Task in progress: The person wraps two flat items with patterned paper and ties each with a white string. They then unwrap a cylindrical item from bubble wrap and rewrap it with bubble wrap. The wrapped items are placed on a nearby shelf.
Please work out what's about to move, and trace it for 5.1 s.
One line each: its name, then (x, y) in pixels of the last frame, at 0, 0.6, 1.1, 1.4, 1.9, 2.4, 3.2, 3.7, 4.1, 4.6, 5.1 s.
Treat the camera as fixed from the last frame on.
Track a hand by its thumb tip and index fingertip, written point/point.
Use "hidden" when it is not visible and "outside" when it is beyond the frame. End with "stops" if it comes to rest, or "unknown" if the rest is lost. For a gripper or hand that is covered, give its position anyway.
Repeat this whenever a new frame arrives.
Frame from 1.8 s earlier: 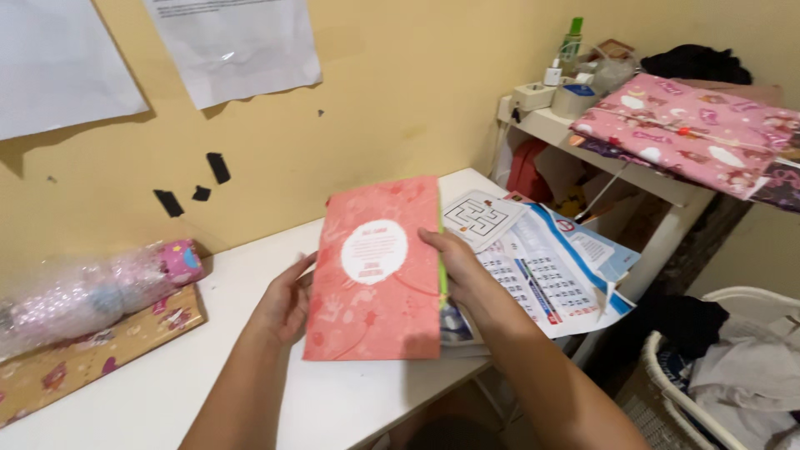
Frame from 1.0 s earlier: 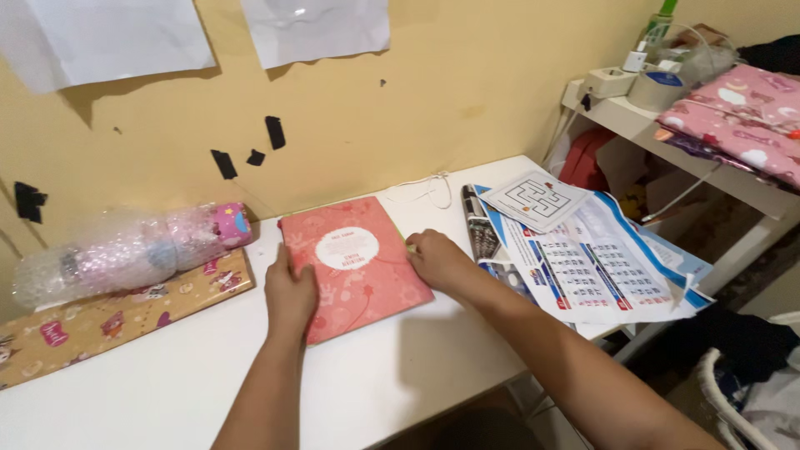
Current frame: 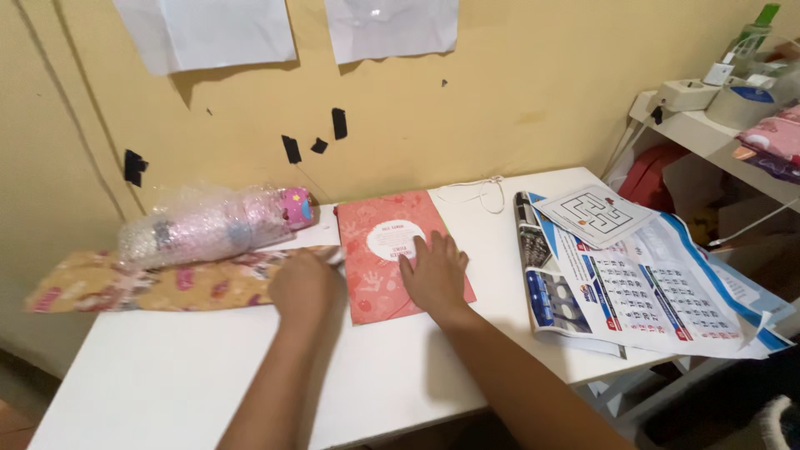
pink book stacked with green-edged board: (400, 254) (400, 254) (406, 247) (406, 263) (533, 239) (375, 387) hidden hidden hidden (454, 271) (431, 318)
tan bear-patterned wrapping paper: (188, 283) (270, 283) (230, 338) (192, 328) (240, 332) (227, 326) (254, 309) (237, 314) (233, 325) (221, 175) (214, 145)
left hand: (319, 264)/(312, 267) (376, 263)/(384, 246) (335, 297)/(338, 262) (319, 258)/(326, 243) (364, 285)/(363, 270) (286, 323)/(295, 293) (251, 242)/(255, 238) (328, 198)/(336, 184) (337, 189)/(349, 171) (266, 211)/(268, 185) (274, 251)/(258, 176)
right hand: (403, 259)/(420, 238) (401, 243)/(394, 224) (405, 264)/(441, 230) (410, 263)/(444, 249) (500, 215)/(508, 182) (443, 248)/(440, 243) (456, 238)/(430, 220) (447, 214)/(448, 196) (452, 196)/(453, 181) (462, 154)/(464, 135) (444, 180)/(432, 162)

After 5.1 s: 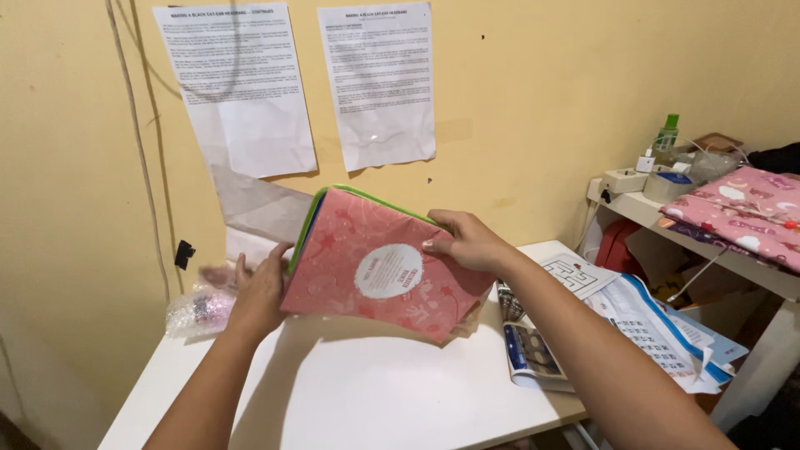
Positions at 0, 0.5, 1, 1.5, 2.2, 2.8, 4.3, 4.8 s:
pink book stacked with green-edged board: (381, 265) (437, 260) (449, 316) (447, 337) (440, 343) (475, 329) (347, 327) (360, 339)
tan bear-patterned wrapping paper: (265, 225) (348, 275) (366, 311) (363, 312) (348, 333) (397, 345) (382, 343) (380, 354)
left hand: (296, 309)/(287, 249) (245, 312)/(256, 280) (380, 368)/(348, 330) (361, 368)/(338, 336) (276, 348)/(284, 314) (317, 351)/(315, 321) (348, 387)/(335, 381) (294, 388)/(297, 356)
right hand: (424, 244)/(415, 232) (472, 249)/(467, 243) (480, 303)/(479, 308) (477, 321)/(485, 330) (476, 334)/(481, 339) (497, 305)/(501, 268) (351, 378)/(356, 380) (365, 403)/(373, 393)

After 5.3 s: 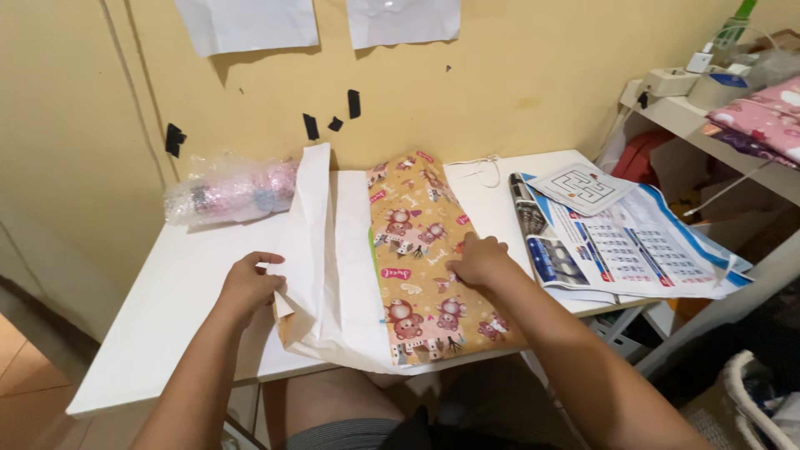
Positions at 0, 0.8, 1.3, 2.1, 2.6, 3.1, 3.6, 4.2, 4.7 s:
tan bear-patterned wrapping paper: (394, 262) (446, 237) (418, 247) (413, 259) (407, 221) (392, 150) (409, 262) (408, 265) (405, 229)
left hand: (283, 282)/(281, 264) (353, 272)/(361, 258) (369, 275)/(373, 262) (353, 240)/(346, 237) (367, 181)/(368, 189) (343, 151)/(350, 147) (373, 283)/(390, 247) (367, 287)/(388, 261) (363, 282)/(365, 273)
right hand: (445, 267)/(470, 243) (494, 190)/(502, 164) (353, 265)/(363, 245) (458, 239)/(459, 225) (449, 182)/(448, 184) (445, 120)/(442, 134) (444, 277)/(422, 247) (449, 304)/(421, 275) (446, 266)/(442, 267)

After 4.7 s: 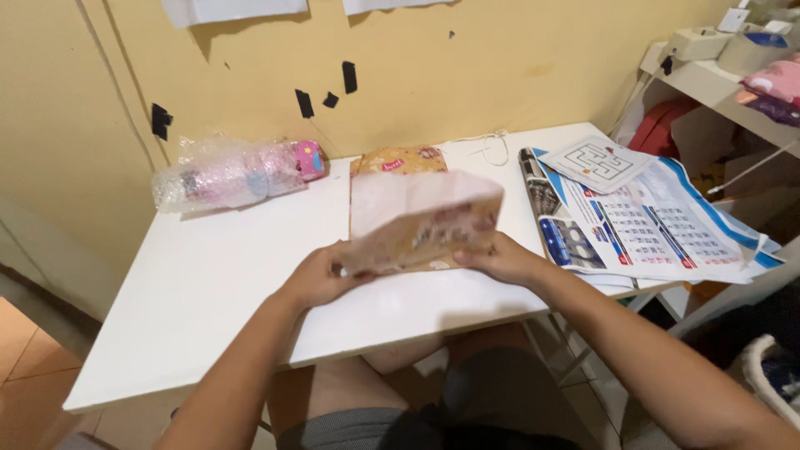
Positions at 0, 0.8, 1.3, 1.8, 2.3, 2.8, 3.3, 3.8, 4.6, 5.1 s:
tan bear-patterned wrapping paper: (412, 219) (421, 250) (418, 221) (411, 221) (417, 232) (411, 231) (419, 223) (419, 222) (411, 219) (410, 217)
left hand: (368, 276)/(370, 266) (362, 296)/(384, 275) (368, 278)/(366, 269) (372, 280)/(369, 273) (377, 286)/(371, 276) (368, 275)/(366, 279) (366, 263)/(360, 253) (365, 253)/(363, 269) (351, 237)/(358, 255) (356, 234)/(351, 242)
right hand: (456, 258)/(452, 259) (464, 277)/(449, 259) (471, 260)/(475, 267) (449, 209)/(456, 180) (368, 217)/(364, 219) (412, 188)/(409, 170) (489, 265)/(487, 245) (479, 231)/(473, 246) (469, 228)/(475, 243) (471, 229)/(477, 243)

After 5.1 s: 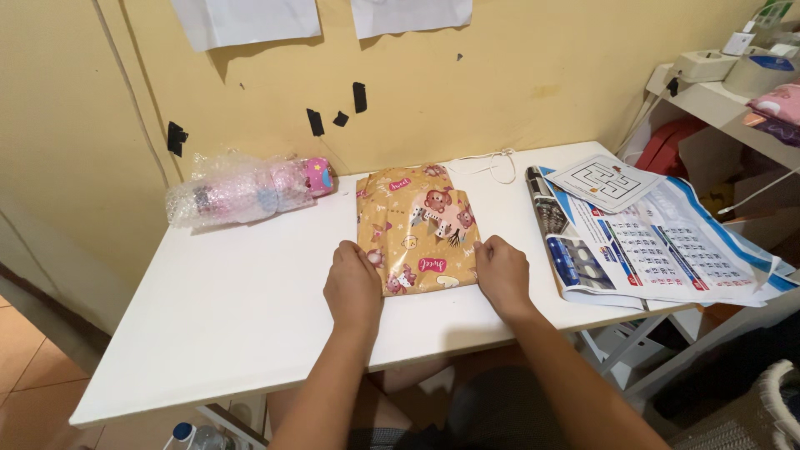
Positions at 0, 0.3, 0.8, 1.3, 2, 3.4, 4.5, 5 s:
tan bear-patterned wrapping paper: (416, 233) (416, 233) (417, 234) (419, 233) (415, 230) (418, 224) (430, 173) (395, 227)
left hand: (362, 249)/(358, 257) (369, 253)/(357, 264) (368, 260)/(357, 273) (358, 260)/(356, 272) (367, 260)/(351, 255) (385, 244)/(376, 219) (370, 240)/(352, 223) (277, 232)/(278, 222)
right hand: (477, 244)/(483, 258) (476, 245)/(483, 257) (479, 244)/(485, 255) (482, 245)/(487, 256) (481, 246)/(486, 254) (421, 247)/(433, 217) (454, 184)/(471, 154) (430, 248)/(413, 229)

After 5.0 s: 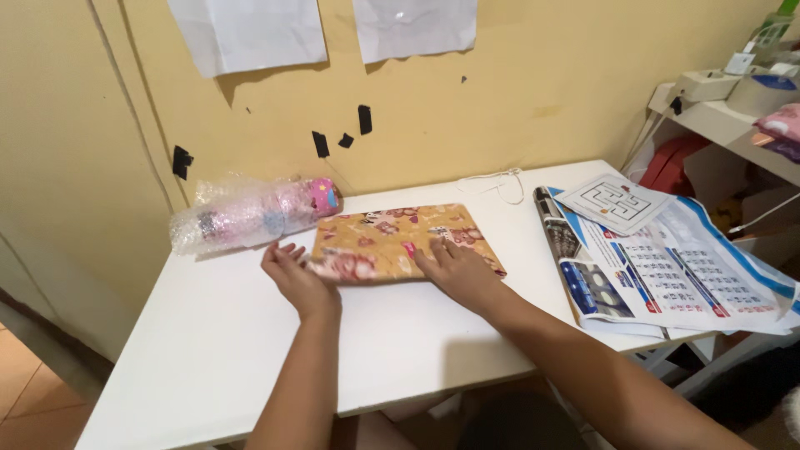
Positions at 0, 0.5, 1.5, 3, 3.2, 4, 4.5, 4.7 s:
tan bear-patterned wrapping paper: (400, 244) (401, 241) (405, 241) (401, 236) (402, 240) (427, 239) (411, 227) (415, 224)
white string: (502, 184) (502, 184) (495, 173) (494, 185) (489, 185) (516, 217) (475, 210) (467, 219)
left hand: (279, 250)/(280, 240) (410, 240)/(409, 223) (442, 285)/(438, 248) (438, 274)/(435, 269) (437, 276)/(433, 269) (380, 258)/(392, 254) (390, 246)/(391, 220) (412, 261)/(412, 243)
right hand: (436, 265)/(419, 246) (434, 251)/(444, 251) (502, 196)/(499, 194) (454, 208)/(473, 199) (452, 203)/(469, 205) (516, 218)/(527, 216) (424, 240)/(423, 237) (413, 240)/(409, 237)

